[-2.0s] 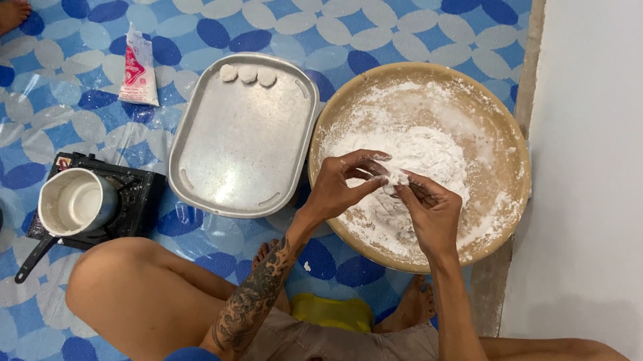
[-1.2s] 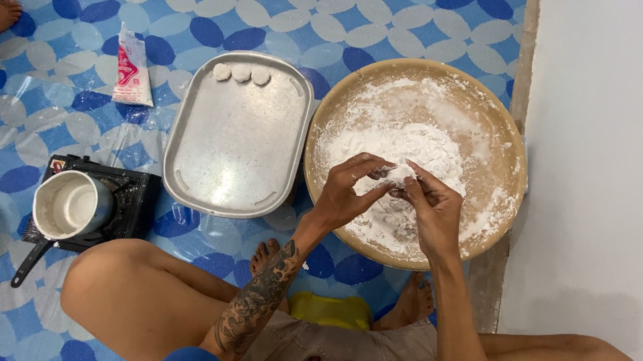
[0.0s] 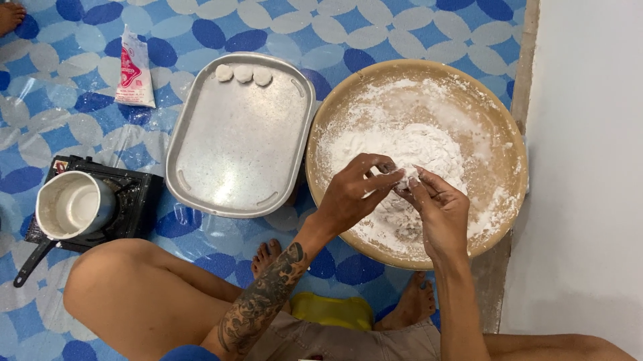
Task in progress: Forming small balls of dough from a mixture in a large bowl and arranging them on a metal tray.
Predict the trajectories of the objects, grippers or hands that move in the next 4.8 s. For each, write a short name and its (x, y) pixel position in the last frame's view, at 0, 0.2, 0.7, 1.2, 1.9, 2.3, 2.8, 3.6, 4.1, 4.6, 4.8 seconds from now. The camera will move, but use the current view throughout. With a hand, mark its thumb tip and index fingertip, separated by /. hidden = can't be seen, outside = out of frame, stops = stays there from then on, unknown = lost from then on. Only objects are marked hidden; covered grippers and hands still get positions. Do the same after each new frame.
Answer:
small white dough ball: (407, 176) (407, 177) (402, 178) (401, 184) (397, 185) (408, 177) (403, 182) (404, 172) stops
left hand: (392, 180)/(400, 176) (395, 189)/(408, 179) (396, 184)/(399, 166) (396, 189)/(396, 173) (390, 182)/(390, 169) (399, 186)/(396, 180) (396, 186)/(397, 166) (397, 180)/(401, 154) (401, 182)/(403, 162) stops
right hand: (413, 184)/(413, 170) (420, 181)/(415, 170) (412, 184)/(410, 167) (411, 193)/(403, 174) (395, 201)/(408, 168) (418, 188)/(415, 175) (403, 192)/(410, 178) (409, 183)/(414, 166) (412, 184)/(421, 170) stops

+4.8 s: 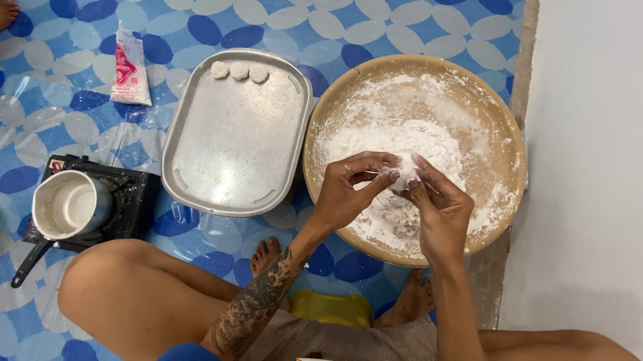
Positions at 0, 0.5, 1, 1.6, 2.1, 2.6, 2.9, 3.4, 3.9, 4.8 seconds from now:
right hand: (412, 180)/(418, 161) (419, 179)/(432, 165) (419, 179)/(427, 170) (413, 183)/(419, 173) (404, 183)/(413, 171) (410, 180)/(417, 168) (408, 181)/(418, 165) (418, 177)/(421, 171) (407, 180)/(417, 166) (420, 178)/(431, 166)

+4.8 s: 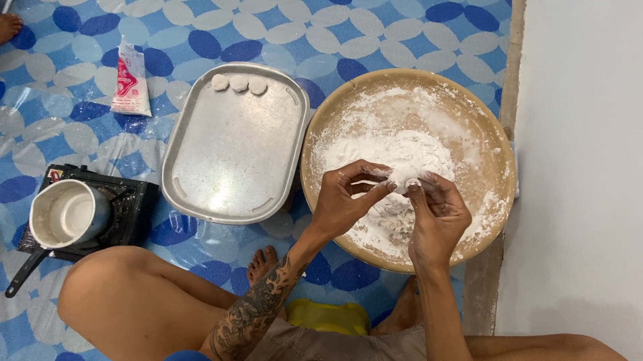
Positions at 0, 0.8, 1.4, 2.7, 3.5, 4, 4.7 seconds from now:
left hand: (392, 187)/(390, 172) (392, 181)/(392, 168) (391, 185)/(395, 167) (387, 178)/(392, 159) (390, 177)/(388, 159) (390, 178)/(390, 165) (390, 174)/(388, 165)
right hand: (414, 185)/(425, 174) (414, 185)/(423, 173) (411, 188)/(418, 177) (408, 184)/(418, 174) (401, 187)/(412, 173) (409, 184)/(418, 175) (407, 184)/(423, 173)

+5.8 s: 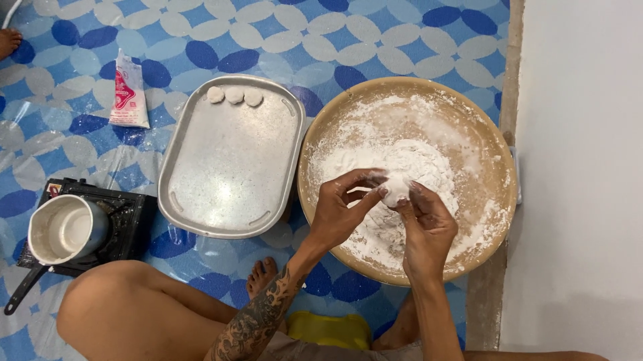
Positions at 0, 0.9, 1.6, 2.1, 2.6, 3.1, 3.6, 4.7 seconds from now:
small white dough ball: (395, 189) (389, 175) (382, 166) (389, 176) (391, 187) (388, 197) (379, 198) (360, 177)
left hand: (386, 190)/(387, 174) (388, 183)/(387, 174) (381, 179)/(377, 155) (380, 178)/(380, 165) (382, 189)/(382, 173) (380, 189)/(383, 176) (375, 193)/(381, 177) (361, 173)/(361, 159)
right hand: (402, 200)/(411, 187) (398, 194)/(409, 182) (392, 190)/(412, 173) (404, 191)/(414, 179) (407, 190)/(419, 176) (404, 196)/(412, 185) (397, 200)/(406, 186) (380, 182)/(391, 169)

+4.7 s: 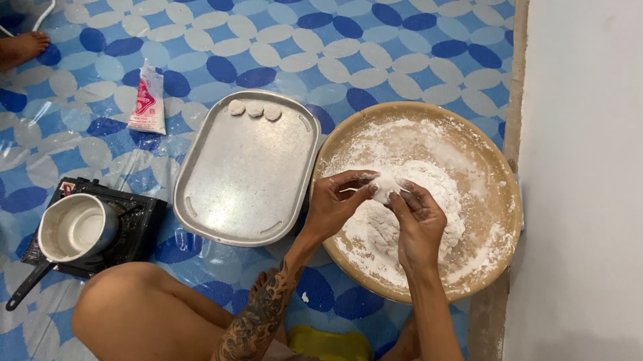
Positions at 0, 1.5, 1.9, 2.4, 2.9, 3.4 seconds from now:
small white dough ball: (385, 188) (288, 112) (296, 117) (303, 120) stops
left hand: (378, 186)/(378, 173) (286, 132)/(284, 109) (303, 131)/(301, 115) (418, 198)/(426, 189) (409, 201)/(413, 194) (416, 207)/(424, 196)
right hand: (394, 196)/(404, 184) (294, 125)/(299, 114) (332, 153)/(343, 150) (432, 199)/(427, 193) (431, 205)/(419, 199) (446, 207)/(440, 197)

